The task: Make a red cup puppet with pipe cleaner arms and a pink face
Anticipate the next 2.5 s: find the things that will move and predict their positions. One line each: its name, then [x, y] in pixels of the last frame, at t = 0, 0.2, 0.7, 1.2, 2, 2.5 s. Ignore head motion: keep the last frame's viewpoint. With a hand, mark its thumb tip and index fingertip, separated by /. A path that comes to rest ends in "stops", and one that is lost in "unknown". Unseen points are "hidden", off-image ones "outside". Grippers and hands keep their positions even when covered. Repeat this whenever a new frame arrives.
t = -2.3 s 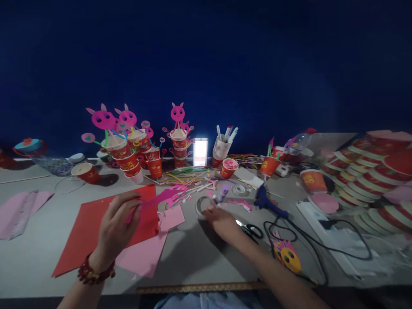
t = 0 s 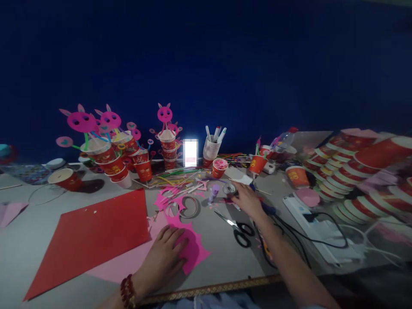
magenta paper sheet: [189, 245] [188, 247] [188, 259] stops
small clear tape roll: [230, 189] [231, 188] [192, 240] [183, 241] [183, 239] [179, 241]
left hand: [182, 253]/[190, 242] [177, 256]/[184, 243] [173, 264]/[182, 253] [176, 255]/[177, 234] [181, 251]/[179, 227] [175, 250]/[176, 226]
right hand: [232, 193]/[230, 183] [232, 192]/[230, 180] [197, 252]/[190, 228] [192, 253]/[182, 226] [195, 255]/[190, 227] [195, 260]/[190, 229]

